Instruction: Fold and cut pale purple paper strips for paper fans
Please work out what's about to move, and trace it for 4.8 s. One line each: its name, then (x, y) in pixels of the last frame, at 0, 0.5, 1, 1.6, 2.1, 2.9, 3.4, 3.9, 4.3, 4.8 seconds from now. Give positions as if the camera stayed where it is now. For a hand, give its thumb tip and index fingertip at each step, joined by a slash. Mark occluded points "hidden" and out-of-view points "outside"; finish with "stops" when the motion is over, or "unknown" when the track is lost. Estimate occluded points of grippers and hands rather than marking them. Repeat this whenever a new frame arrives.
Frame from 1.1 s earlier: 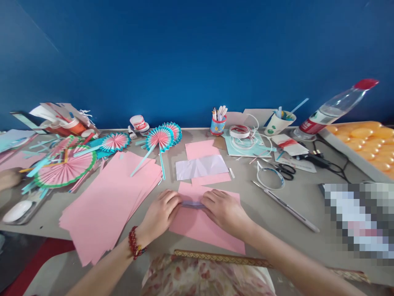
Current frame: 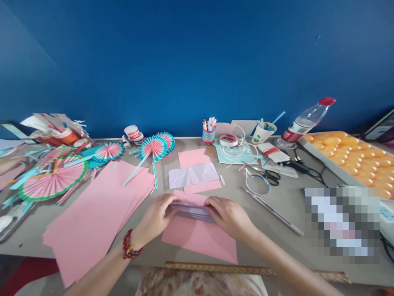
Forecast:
pleated pale purple paper: (193, 211) (199, 216) (199, 218) (205, 218) (204, 220) (212, 228) (211, 219) (201, 226) (194, 214) (197, 216)
left hand: (178, 207)/(181, 201) (180, 211)/(184, 212) (179, 209)/(182, 213) (179, 200)/(178, 185) (185, 207)/(187, 208) (208, 228)/(212, 223) (206, 222)/(211, 214) (201, 220)/(210, 218) (213, 231)/(223, 216) (219, 251)/(228, 216)
right hand: (209, 207)/(206, 209) (217, 219)/(214, 218) (219, 216)/(217, 218) (225, 220)/(223, 222) (225, 221)/(224, 224) (264, 212)/(260, 199) (247, 225)/(244, 204) (231, 217)/(230, 219) (228, 209)/(225, 211) (269, 211)/(265, 203)

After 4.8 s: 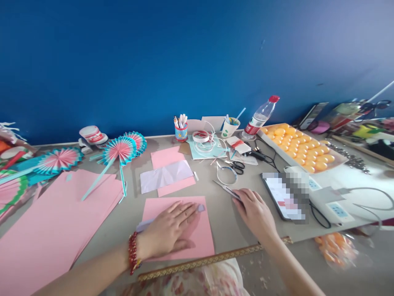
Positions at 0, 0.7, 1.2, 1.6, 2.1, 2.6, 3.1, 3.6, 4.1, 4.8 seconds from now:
pleated pale purple paper: (171, 218) (171, 216) (171, 214) (167, 212) stops
slim craft knife: (236, 197) (227, 204) (227, 201) (223, 204) (218, 204) (212, 205) (209, 209) (204, 213) (204, 220) (203, 225)
left hand: (194, 247)/(201, 212) (188, 226)/(196, 222) (185, 219)/(196, 214) (196, 236)/(204, 211) (197, 243)/(206, 213) (197, 243)/(206, 213) (198, 243)/(206, 212) (197, 244)/(204, 209) (197, 245)/(204, 208) (196, 245)/(200, 203)
right hand: (236, 199)/(233, 192) (233, 216)/(223, 211) (231, 214)/(222, 210) (231, 216)/(222, 213) (230, 217)/(219, 213) (230, 218)/(218, 215) (228, 220)/(215, 216) (226, 222)/(213, 217) (227, 228)/(213, 222) (223, 231)/(210, 224)

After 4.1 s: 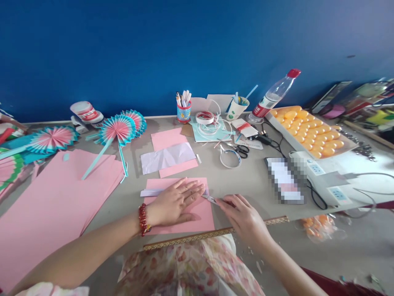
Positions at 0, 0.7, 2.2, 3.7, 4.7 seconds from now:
pleated pale purple paper: (167, 192) (169, 193) (169, 192) (187, 193) (186, 193)
slim craft knife: (213, 201) (211, 203) (203, 203) (199, 201) (192, 203)
left hand: (199, 221)/(206, 189) (198, 222)/(203, 184) (197, 224)/(205, 187) (174, 195)/(189, 193) (173, 195)/(188, 194)
right hand: (228, 207)/(215, 202) (224, 210)/(211, 204) (212, 210)/(201, 202) (212, 209)/(197, 200) (202, 210)/(188, 200)

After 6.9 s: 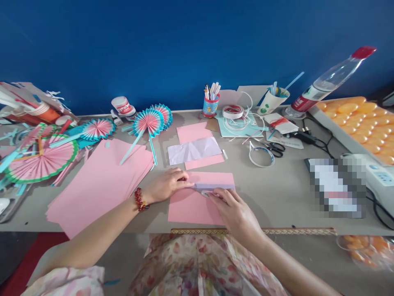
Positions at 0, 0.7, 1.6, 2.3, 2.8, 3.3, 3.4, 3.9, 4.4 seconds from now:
slim craft knife: (207, 195) (201, 194) (196, 193) (189, 193) (187, 191) (185, 192) (185, 192) (183, 191) (182, 193)
left hand: (184, 184)/(195, 185) (184, 183)/(194, 185) (175, 183)/(187, 185) stops
right hand: (220, 205)/(206, 195) (214, 203)/(201, 195) (209, 203)/(197, 195) (206, 202)/(195, 193) (201, 200)/(191, 194) (200, 199)/(189, 193) (199, 198)/(188, 193) (198, 198)/(186, 194) (196, 198)/(185, 195)

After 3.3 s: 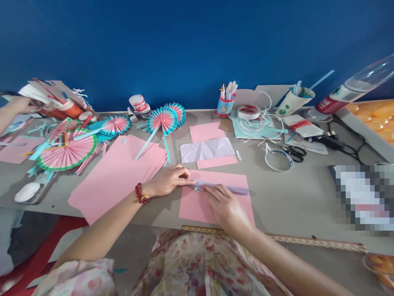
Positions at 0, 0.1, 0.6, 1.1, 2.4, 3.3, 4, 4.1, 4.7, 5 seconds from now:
pleated pale purple paper: (213, 187) (214, 187) (214, 186) (214, 187) (214, 170) (220, 197) (214, 197) (214, 199) (217, 191) (218, 196)
single pale purple paper strip: hidden hidden hidden hidden (218, 188) (224, 170) (230, 164) (230, 165) (230, 164) (235, 166)
slim craft knife: (200, 190) (201, 190) (198, 190) (197, 191) (281, 183) stops
left hand: (186, 182)/(198, 185) (186, 181)/(198, 185) (186, 182)/(197, 186) (186, 182)/(198, 185) (184, 171)/(186, 169) (184, 183)/(190, 182) (189, 190)/(193, 183) (191, 192)/(193, 184) (185, 183)/(193, 184) (186, 193)/(196, 192)
right hand: (212, 199)/(201, 192) (212, 198)/(201, 192) (210, 198)/(198, 193) (208, 198)/(197, 194) (245, 196)/(244, 191) (260, 174)/(258, 178) (264, 172)/(251, 171) (263, 171)/(251, 171) (260, 178)/(251, 173) (265, 181)/(259, 178)

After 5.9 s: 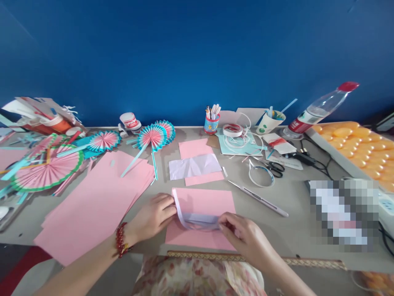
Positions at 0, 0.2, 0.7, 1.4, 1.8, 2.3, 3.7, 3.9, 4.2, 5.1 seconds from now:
pleated pale purple paper: (198, 219) (198, 220) (199, 222) (205, 223) (206, 223) (205, 223) (206, 223) (206, 223) (206, 223) (197, 221)
single pale purple paper strip: (190, 227) (192, 224) (198, 228) (205, 223) (206, 222) (205, 222) (206, 222) (206, 222) (206, 222) (197, 220)
left hand: (175, 213)/(179, 213) (175, 213)/(179, 212) (181, 216)/(182, 220) (180, 215)/(175, 222) (181, 215)/(175, 221) (181, 215)/(174, 221) (181, 214)/(175, 220) (182, 214)/(175, 220) (181, 215)/(175, 221) (177, 210)/(169, 215)
right hand: (221, 224)/(220, 232) (224, 222)/(223, 228) (225, 226)/(226, 233) (234, 225)/(234, 231) (237, 221)/(238, 227) (235, 223)/(237, 227) (236, 222)/(238, 227) (237, 221)/(238, 226) (237, 222)/(238, 227) (231, 231)/(218, 233)

